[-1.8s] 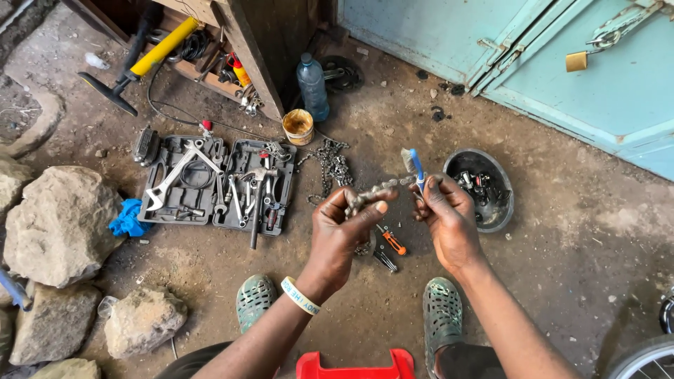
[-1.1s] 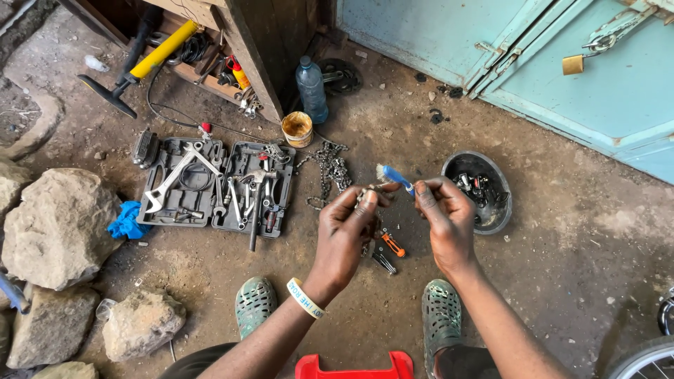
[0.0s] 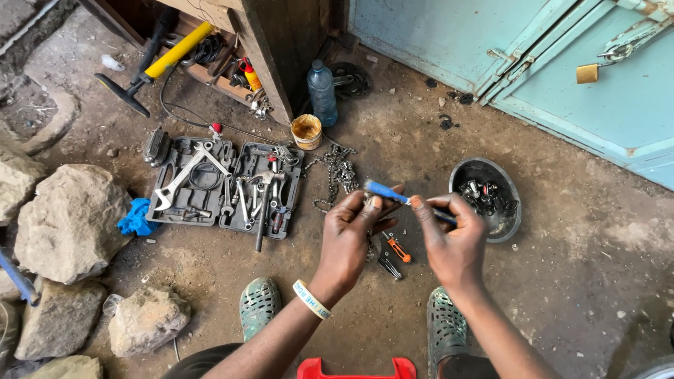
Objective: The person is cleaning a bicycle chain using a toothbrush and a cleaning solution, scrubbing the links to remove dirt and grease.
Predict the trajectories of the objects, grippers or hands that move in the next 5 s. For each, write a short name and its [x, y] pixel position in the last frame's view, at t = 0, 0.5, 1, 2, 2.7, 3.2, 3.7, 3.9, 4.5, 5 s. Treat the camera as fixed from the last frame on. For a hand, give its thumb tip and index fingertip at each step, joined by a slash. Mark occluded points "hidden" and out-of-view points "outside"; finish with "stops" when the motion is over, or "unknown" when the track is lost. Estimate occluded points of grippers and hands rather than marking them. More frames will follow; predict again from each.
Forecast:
blue and white toothbrush: [406, 201] [415, 194] [413, 193] [451, 184] [449, 161] [410, 192] [386, 206] [403, 186] [475, 176] [571, 186]
greasy metal bicycle chain: [370, 206] [361, 192] [364, 185] [396, 179] [400, 203] [386, 179] [378, 185] [329, 200] [399, 210] [417, 203]
left hand: [381, 197]/[390, 198] [359, 185]/[372, 191] [368, 186]/[378, 196] [386, 184]/[392, 191] [389, 168]/[393, 165] [338, 129]/[349, 123] [325, 137]/[344, 126] [233, 145]/[262, 139] [359, 241]/[365, 229] [387, 219]/[377, 212]
right hand: [412, 199]/[419, 210] [418, 190]/[430, 198] [414, 197]/[423, 207] [426, 184]/[429, 182] [440, 173]/[434, 166] [418, 192]/[414, 205] [373, 218]/[379, 215] [387, 202]/[397, 204] [419, 175]/[430, 185] [473, 171]/[475, 190]

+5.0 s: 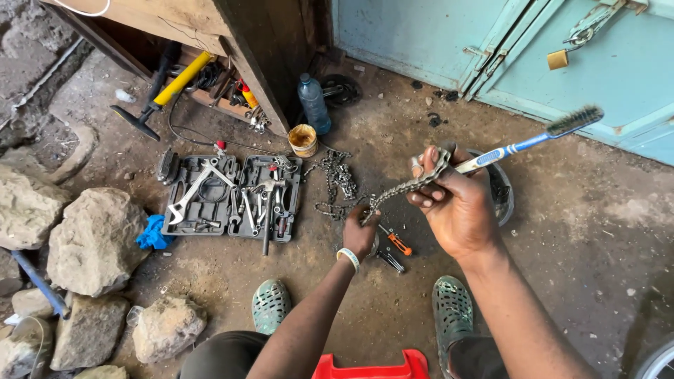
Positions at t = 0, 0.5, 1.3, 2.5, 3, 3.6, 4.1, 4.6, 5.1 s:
blue and white toothbrush: [508, 151] [471, 166] [432, 144] [429, 138] [395, 146] [389, 148] [406, 143] [545, 104] [571, 130]
greasy metal bicycle chain: [398, 189] [391, 211] [371, 188] [393, 170] [383, 161] [370, 159] [369, 163] [432, 145] [460, 170]
left hand: [379, 212]/[371, 207] [383, 206]/[380, 191] [381, 174]/[378, 171] [381, 180]/[389, 169] [390, 165]/[385, 156] [376, 150]/[368, 141] [384, 136]/[373, 117] [406, 188]/[420, 184] [392, 185]/[396, 178]
right hand: [426, 148]/[432, 165] [424, 170]/[432, 182] [409, 167]/[404, 161] [422, 132]/[419, 138] [400, 161]/[395, 157] [367, 184]/[372, 163] [373, 163]/[376, 157] [446, 129]/[453, 128] [516, 115]/[526, 112]

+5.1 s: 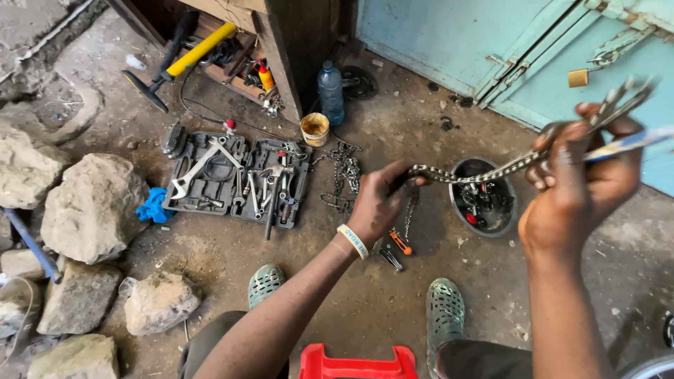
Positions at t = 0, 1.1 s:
blue and white toothbrush: [621, 146] [426, 158]
greasy metal bicycle chain: [495, 174] [392, 156]
left hand: [419, 182]/[424, 176] [364, 132]/[366, 127]
right hand: [566, 125]/[577, 123] [395, 182]/[404, 180]

